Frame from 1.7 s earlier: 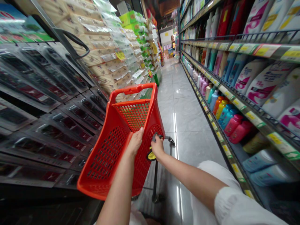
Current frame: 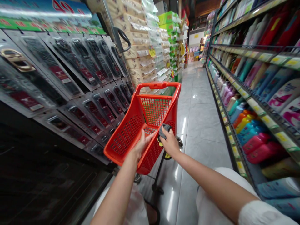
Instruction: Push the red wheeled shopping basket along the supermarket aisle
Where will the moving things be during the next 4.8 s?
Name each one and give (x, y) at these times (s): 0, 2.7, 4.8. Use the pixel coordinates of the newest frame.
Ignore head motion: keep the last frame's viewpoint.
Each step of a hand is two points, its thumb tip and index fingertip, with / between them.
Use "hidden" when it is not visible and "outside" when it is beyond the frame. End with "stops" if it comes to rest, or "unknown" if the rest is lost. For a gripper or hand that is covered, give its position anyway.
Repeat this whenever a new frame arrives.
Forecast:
grey and yellow cleaning cloth: (165, 136) (165, 139) (170, 126)
left hand: (145, 129)/(161, 131) (165, 119)/(166, 121) (167, 120)/(167, 122)
right hand: (161, 137)/(161, 127) (165, 136)/(167, 127) (169, 120)/(172, 112)

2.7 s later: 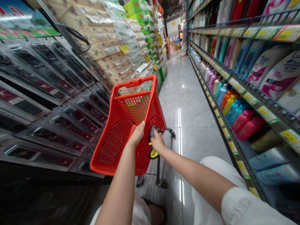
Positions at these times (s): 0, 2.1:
grey and yellow cleaning cloth: (154, 141) (156, 126)
right hand: (153, 138)/(154, 128) (154, 120)/(156, 111)

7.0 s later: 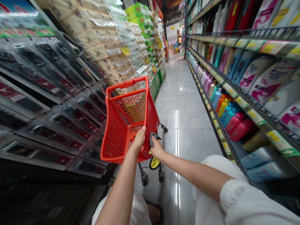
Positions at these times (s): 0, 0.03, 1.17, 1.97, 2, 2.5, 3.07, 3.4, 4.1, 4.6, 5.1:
red wheeled shopping basket: (130, 123) (131, 123) (130, 123) (130, 124) (130, 125) (132, 126) (131, 126) (131, 128) (131, 133) (129, 130) (127, 128)
grey and yellow cleaning cloth: (154, 149) (153, 148) hidden (151, 134) (152, 133) (154, 121) (160, 131) (160, 130) (173, 139) (167, 142) (167, 141)
left hand: (146, 126)/(150, 130) (146, 126)/(150, 130) (145, 123)/(151, 126) (146, 126)/(152, 128) (146, 126)/(152, 128) (145, 127)/(156, 125) (139, 140)/(139, 148) (144, 150)/(140, 157) (156, 155)/(149, 166) (153, 150)/(146, 163) (151, 149)/(145, 163)

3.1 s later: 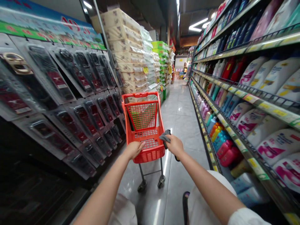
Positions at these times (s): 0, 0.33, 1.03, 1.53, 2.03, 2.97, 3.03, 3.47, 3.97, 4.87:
red wheeled shopping basket: (144, 129) (144, 131) (145, 134) (144, 131) (142, 130) (142, 132) (142, 132) (140, 132) (138, 130) (136, 130)
grey and yellow cleaning cloth: (166, 139) (167, 138) (176, 148) (169, 151) (169, 150) (174, 146) (173, 143) (173, 145) (173, 142) (167, 154)
left hand: (148, 142)/(145, 150) (151, 151)/(145, 158) (163, 157)/(153, 166) (160, 153)/(151, 164) (158, 152)/(150, 164) (159, 151)/(151, 164) (160, 151)/(152, 164) (163, 150)/(157, 162) (163, 147)/(159, 158) (165, 145)/(161, 156)
right hand: (165, 141)/(162, 139) (166, 140)/(164, 138) (175, 140)/(173, 136) (168, 153)/(166, 147) (169, 154)/(165, 147) (173, 139)/(172, 134) (172, 138)/(170, 133) (169, 148)/(169, 140) (173, 132)/(170, 134) (167, 149)/(165, 146)

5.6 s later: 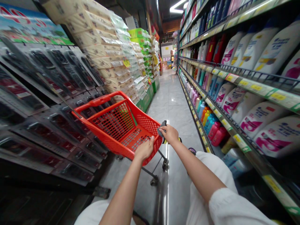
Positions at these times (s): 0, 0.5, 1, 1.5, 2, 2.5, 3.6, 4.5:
red wheeled shopping basket: (123, 129) (123, 130) (128, 126) (128, 126) (128, 126) (128, 126) (125, 128) (123, 128)
grey and yellow cleaning cloth: (163, 131) (163, 130) (165, 137) (167, 135) (171, 138) (166, 142) (165, 143) (163, 152)
left hand: (154, 137)/(153, 148) (154, 139)/(153, 149) (141, 138)/(138, 145) (141, 141)/(136, 150) (142, 140)/(139, 149) (146, 138)/(143, 146) (147, 136)/(146, 143) (150, 131)/(148, 136)
right hand: (160, 130)/(159, 130) (161, 130)/(160, 129) (161, 133)/(166, 129) (167, 129)/(165, 127) (171, 132)/(171, 127) (165, 131)/(164, 129) (163, 135)/(160, 132) (160, 142)/(158, 140)

